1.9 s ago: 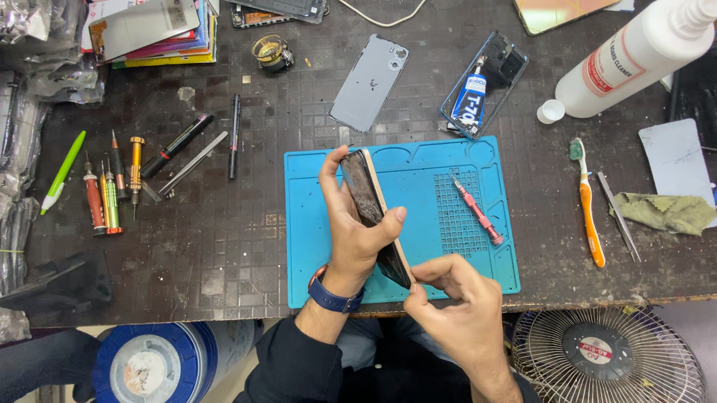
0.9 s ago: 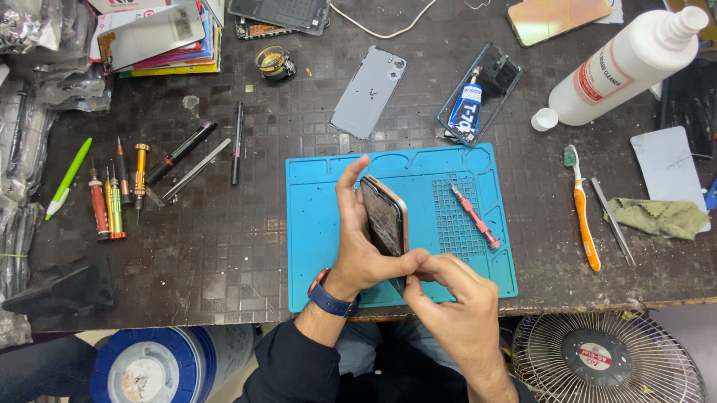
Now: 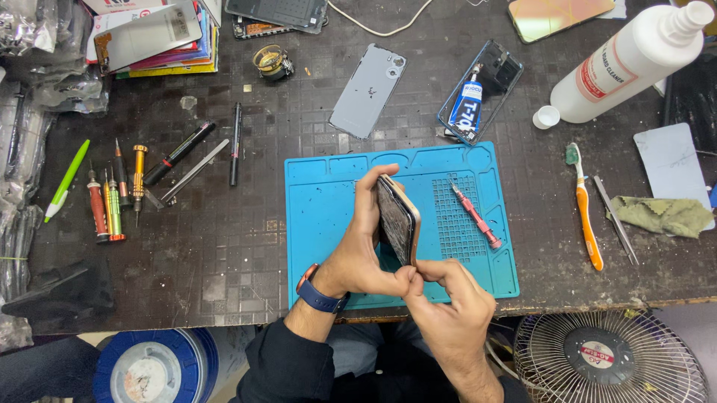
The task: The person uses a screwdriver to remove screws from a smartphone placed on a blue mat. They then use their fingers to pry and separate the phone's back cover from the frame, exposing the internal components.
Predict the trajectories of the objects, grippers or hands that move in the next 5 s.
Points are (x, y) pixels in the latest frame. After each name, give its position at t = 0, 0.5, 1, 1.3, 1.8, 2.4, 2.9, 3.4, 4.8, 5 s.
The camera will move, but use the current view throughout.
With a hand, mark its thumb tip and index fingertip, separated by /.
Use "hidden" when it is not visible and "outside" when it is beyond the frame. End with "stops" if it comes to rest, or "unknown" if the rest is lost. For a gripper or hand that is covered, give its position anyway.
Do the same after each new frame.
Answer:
smartphone body with cracked screen: (397, 224) (399, 224) (402, 226) (405, 227) (407, 229) (412, 234) (411, 236) (413, 239) (422, 257) (422, 257)
gold-edged phone back frame: (413, 222) (417, 221) (421, 224) (423, 226) (425, 226) (427, 229) (425, 232) (428, 234) (434, 250) (435, 252)
left hand: (413, 274)/(392, 165) (404, 283)/(385, 164) (411, 289)/(386, 168) (415, 290)/(387, 171) (421, 282)/(392, 172) (423, 282)/(401, 179) (418, 279)/(401, 182) (418, 282)/(406, 187) (417, 289)/(424, 210) (418, 289)/(425, 211)
right hand: (412, 273)/(420, 262) (414, 273)/(419, 252) (420, 270)/(425, 248) (420, 271)/(427, 257) (424, 269)/(436, 243) (430, 265)/(443, 257) (431, 265)/(442, 263) (442, 266)/(454, 254) (458, 283)/(464, 281) (458, 287)/(464, 279)

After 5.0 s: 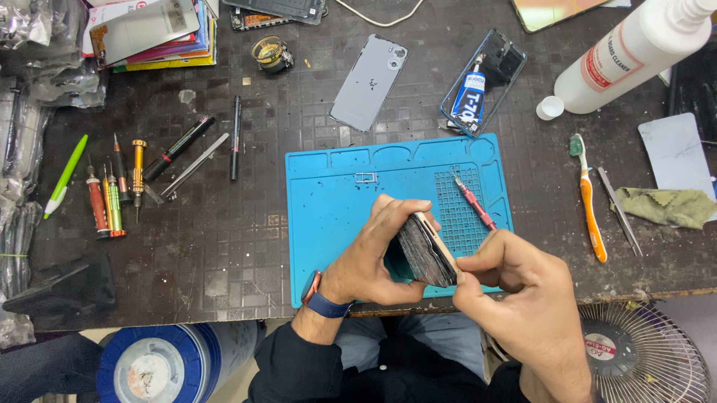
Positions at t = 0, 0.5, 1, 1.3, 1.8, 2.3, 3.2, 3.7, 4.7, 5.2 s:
smartphone body with cracked screen: (425, 251) (434, 249) (412, 219) (384, 215) (381, 211) (384, 217) (381, 217) (384, 217) (356, 222) (368, 223)
gold-edged phone back frame: (438, 245) (447, 247) (420, 215) (391, 209) (386, 204) (392, 209) (388, 209) (393, 208) (365, 219) (374, 221)
left hand: (421, 282)/(428, 203) (429, 267)/(437, 200) (384, 206)/(399, 186) (384, 164)/(378, 152) (381, 165)/(367, 144) (390, 178)/(371, 143) (385, 181)/(364, 144) (392, 185)/(364, 144) (351, 187)/(335, 152) (360, 192)/(343, 150)
right hand: (461, 280)/(467, 272) (433, 263)/(455, 252) (416, 255)/(447, 255) (384, 271)/(406, 254) (397, 272)/(405, 247) (402, 272)/(414, 269) (402, 268)/(413, 259) (419, 264)/(424, 255) (384, 290)/(396, 266) (392, 279)/(397, 253)

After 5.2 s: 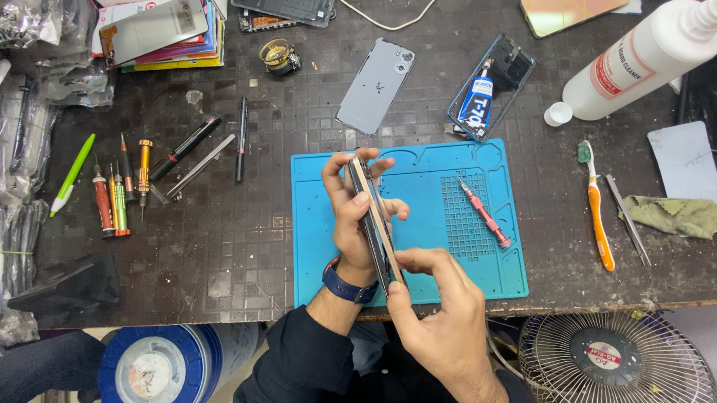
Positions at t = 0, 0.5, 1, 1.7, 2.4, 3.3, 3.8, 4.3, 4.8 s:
smartphone body with cracked screen: (372, 227) (398, 237) (396, 244) (361, 232) (360, 246) (389, 249) (399, 208) (392, 240) (390, 244)
gold-edged phone back frame: (379, 225) (416, 240) (407, 244) (371, 227) (382, 245) (387, 249) (398, 206) (392, 237) (390, 242)
left hand: (365, 196)/(348, 153) (424, 225)/(384, 177) (409, 230)/(382, 172) (338, 192)/(370, 157) (385, 180)/(422, 171) (370, 219)/(387, 218) (376, 188)/(420, 186) (346, 196)/(412, 194) (341, 200)/(399, 194)
right hand: (396, 284)/(402, 257) (407, 194)/(407, 183) (401, 192)/(398, 175) (398, 209)/(393, 176) (403, 233)/(356, 213) (401, 277)/(398, 206) (388, 238)/(438, 208) (369, 254)/(424, 197) (395, 239)/(391, 207)

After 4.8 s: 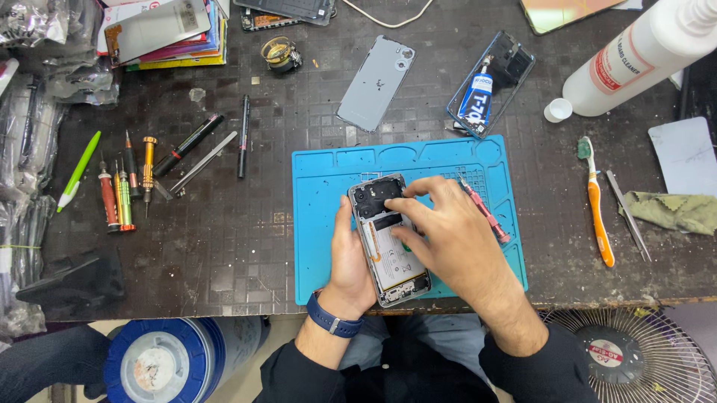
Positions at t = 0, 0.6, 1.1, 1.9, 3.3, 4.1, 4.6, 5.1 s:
left hand: (341, 197)/(399, 190) (349, 200)/(411, 197) (347, 200)/(403, 193) (359, 213)/(397, 205) (356, 209)/(411, 208) (348, 210)/(398, 195) (344, 208)/(405, 200) (345, 211)/(396, 194)
right hand: (395, 234)/(391, 203) (396, 226)/(398, 210) (408, 218)/(393, 199) (396, 213)/(395, 196) (388, 202)/(393, 210) (397, 241)/(377, 231) (397, 237)/(376, 224) (401, 241)/(377, 227)

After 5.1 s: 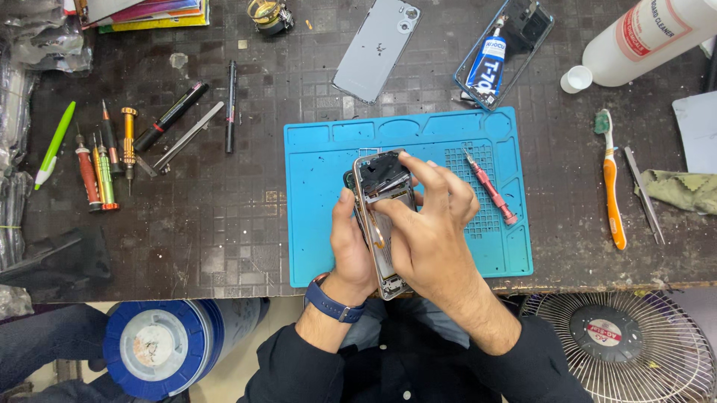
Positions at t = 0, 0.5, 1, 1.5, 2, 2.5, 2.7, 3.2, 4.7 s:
smartphone body with cracked screen: (380, 229) (376, 229) (374, 228) (374, 227) (384, 232) (392, 227) (394, 228) (377, 227) (327, 250)
gold-edged phone back frame: (385, 223) (386, 221) (385, 222) (384, 221) (392, 225) (421, 208) (428, 199) (443, 152) (347, 182)
left hand: (342, 189)/(397, 171) (351, 195)/(393, 176) (351, 197)/(392, 172) (349, 197)/(393, 178) (350, 198)/(390, 186) (357, 195)/(405, 184) (354, 191)/(412, 185) (323, 195)/(395, 178) (303, 238)/(321, 202)
right hand: (402, 222)/(376, 207) (402, 233)/(381, 212) (396, 232)/(379, 210) (388, 231)/(377, 215) (392, 194)/(392, 171) (402, 163)/(408, 142) (412, 151)/(411, 134) (429, 102)/(437, 85) (338, 199)/(366, 133)

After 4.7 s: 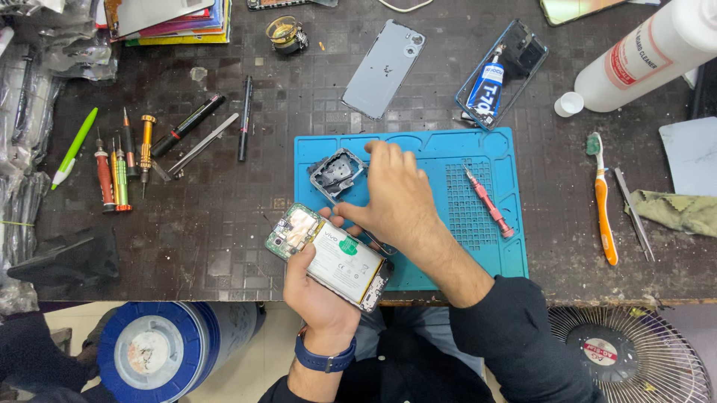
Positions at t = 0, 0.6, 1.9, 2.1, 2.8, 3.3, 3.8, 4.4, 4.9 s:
smartphone body with cracked screen: (329, 257) (321, 261) (386, 235) (388, 236) (393, 241) (395, 245) (392, 243) stops
gold-edged phone back frame: (351, 193) (350, 192) (360, 171) stops
pink precision screwdriver: (488, 203) (488, 203) (498, 189) (549, 175) (571, 183) (571, 183) (571, 183) (548, 174) (583, 144)
left hand: (306, 245)/(325, 212) (299, 254)/(314, 213) (349, 197)/(414, 196) (353, 195)/(419, 199) (357, 196)/(424, 205) (361, 196)/(428, 215) (359, 195)/(425, 211) stops
right hand: (341, 209)/(370, 147) (350, 198)/(363, 137) (493, 196)/(503, 191) (544, 184)/(557, 179) (401, 183)/(390, 157) (399, 136)/(401, 129) (567, 140)/(574, 141) (540, 187)/(555, 181) (577, 157)/(591, 157)

